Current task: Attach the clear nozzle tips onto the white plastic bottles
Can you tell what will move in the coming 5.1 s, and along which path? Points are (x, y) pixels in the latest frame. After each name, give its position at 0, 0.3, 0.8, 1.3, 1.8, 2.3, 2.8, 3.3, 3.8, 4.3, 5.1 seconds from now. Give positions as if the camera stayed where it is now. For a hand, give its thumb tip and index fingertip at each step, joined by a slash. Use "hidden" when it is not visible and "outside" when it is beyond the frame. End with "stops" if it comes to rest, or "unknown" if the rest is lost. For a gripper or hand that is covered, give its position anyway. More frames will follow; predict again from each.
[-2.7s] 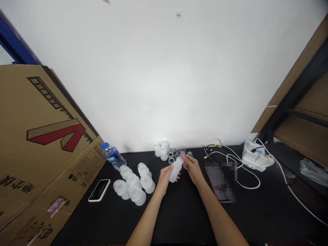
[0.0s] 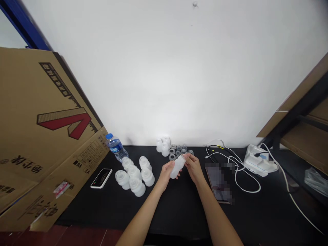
white plastic bottle: (177, 167) (177, 167) (175, 166) (170, 162) (171, 161) (174, 163) stops
clear plastic cap: hidden hidden hidden (186, 160) (187, 159) (190, 154) (188, 156) (185, 156) (183, 157) (183, 158) (182, 154)
left hand: (175, 161)/(179, 164) (175, 161)/(179, 165) (178, 164)/(180, 167) (170, 159)/(171, 159) (173, 160)/(171, 158) (177, 163)/(175, 160) (178, 164)/(175, 161) (177, 164)/(174, 160) (176, 163)/(173, 161) (176, 165)/(174, 162) (177, 166)/(174, 156)
right hand: (184, 155)/(184, 159) (185, 154)/(183, 156) (181, 157)/(179, 158) (187, 153)/(185, 152) (184, 156)/(187, 156) (194, 150)/(193, 155) (189, 151)/(188, 155) (186, 152)/(186, 156) (184, 153)/(185, 158) (184, 153)/(185, 160) (179, 156)/(182, 165)

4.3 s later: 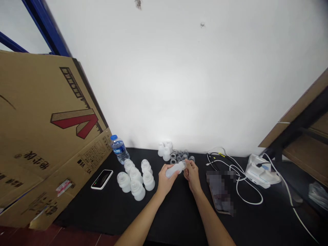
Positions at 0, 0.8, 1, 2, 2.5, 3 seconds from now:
left hand: (178, 170)/(175, 167) (178, 172)/(176, 161) (177, 171)/(175, 161) (181, 172)/(179, 167) (180, 170)/(182, 172) (181, 173)/(180, 165)
right hand: (186, 159)/(187, 166) (181, 162)/(183, 171) (181, 162)/(182, 170) (182, 161)/(181, 167) stops

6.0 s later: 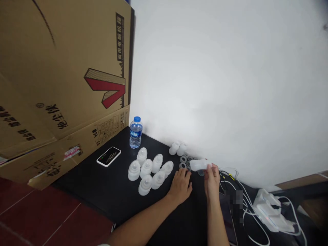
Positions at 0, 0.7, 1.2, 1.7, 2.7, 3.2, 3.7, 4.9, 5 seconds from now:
white plastic bottle: (200, 165) (204, 171) stops
grey translucent screw ring: hidden hidden (184, 171) (183, 171) (183, 166) (183, 164) (182, 164) (180, 167) (180, 167)
clear nozzle tip: hidden hidden hidden hidden (189, 174) (187, 170) (186, 170) (183, 169) (183, 169)
left hand: (189, 183)/(192, 175) (186, 178)/(190, 169) (182, 177)/(186, 170) (182, 175)/(184, 174) unknown
right hand: (208, 166)/(207, 164) (202, 169)/(207, 163) (194, 169)/(191, 166) (194, 170)/(190, 169) (194, 165)/(190, 170) (189, 169)/(189, 167) (188, 168)/(188, 168) stops

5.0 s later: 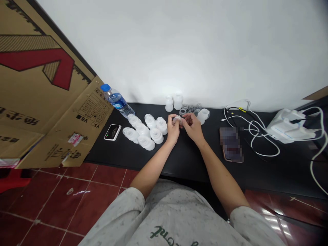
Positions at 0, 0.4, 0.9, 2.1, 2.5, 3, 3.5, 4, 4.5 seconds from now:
white plastic bottle: (203, 116) (203, 116) (203, 116) (203, 116) (203, 116) (203, 116) (203, 116) (198, 115) (190, 116)
left hand: (181, 116)/(177, 118) (183, 118)/(178, 119) (183, 119)/(179, 116) (184, 120)/(184, 117) (183, 119)/(184, 117) (182, 117)/(183, 116) (180, 116)/(183, 115) (178, 115)/(180, 114) (181, 116)/(177, 113)
right hand: (181, 119)/(183, 117) (181, 119)/(181, 120) (181, 119)/(183, 125) (179, 123)/(182, 123) (179, 122)/(182, 122) (180, 120)/(182, 120) (191, 116)/(189, 115) (193, 114)/(197, 108) (186, 119)/(192, 106)

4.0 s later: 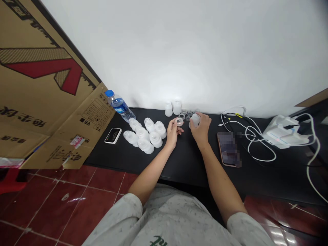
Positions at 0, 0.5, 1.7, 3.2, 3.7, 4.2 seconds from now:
white plastic bottle: (195, 120) (188, 121) (183, 125) (186, 123) (189, 121) (189, 122)
clear nozzle tip: (179, 122) (176, 121) stops
right hand: (191, 119)/(194, 113) (184, 124)/(190, 111) (180, 127)/(182, 120) (184, 123)/(190, 115) (198, 115)/(193, 117) (198, 115)/(192, 119)

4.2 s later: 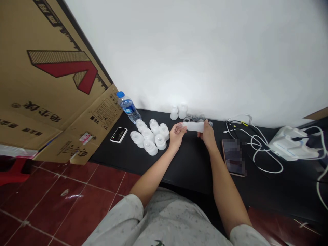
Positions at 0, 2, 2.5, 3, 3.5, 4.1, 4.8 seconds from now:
white plastic bottle: (195, 126) (195, 128) (196, 127) (195, 128) (194, 129) (195, 130) (199, 148)
left hand: (186, 126)/(182, 123) (185, 125)/(184, 126) (191, 129)/(187, 123) (190, 128)/(188, 123) (187, 126)/(187, 130) (191, 130)/(187, 129) (203, 152)/(204, 142)
right hand: (204, 120)/(197, 124) (205, 120)/(199, 124) (203, 119)/(201, 128) (203, 120)/(200, 128) (199, 122)/(198, 128) (200, 121)/(200, 128) (189, 129)/(187, 132)

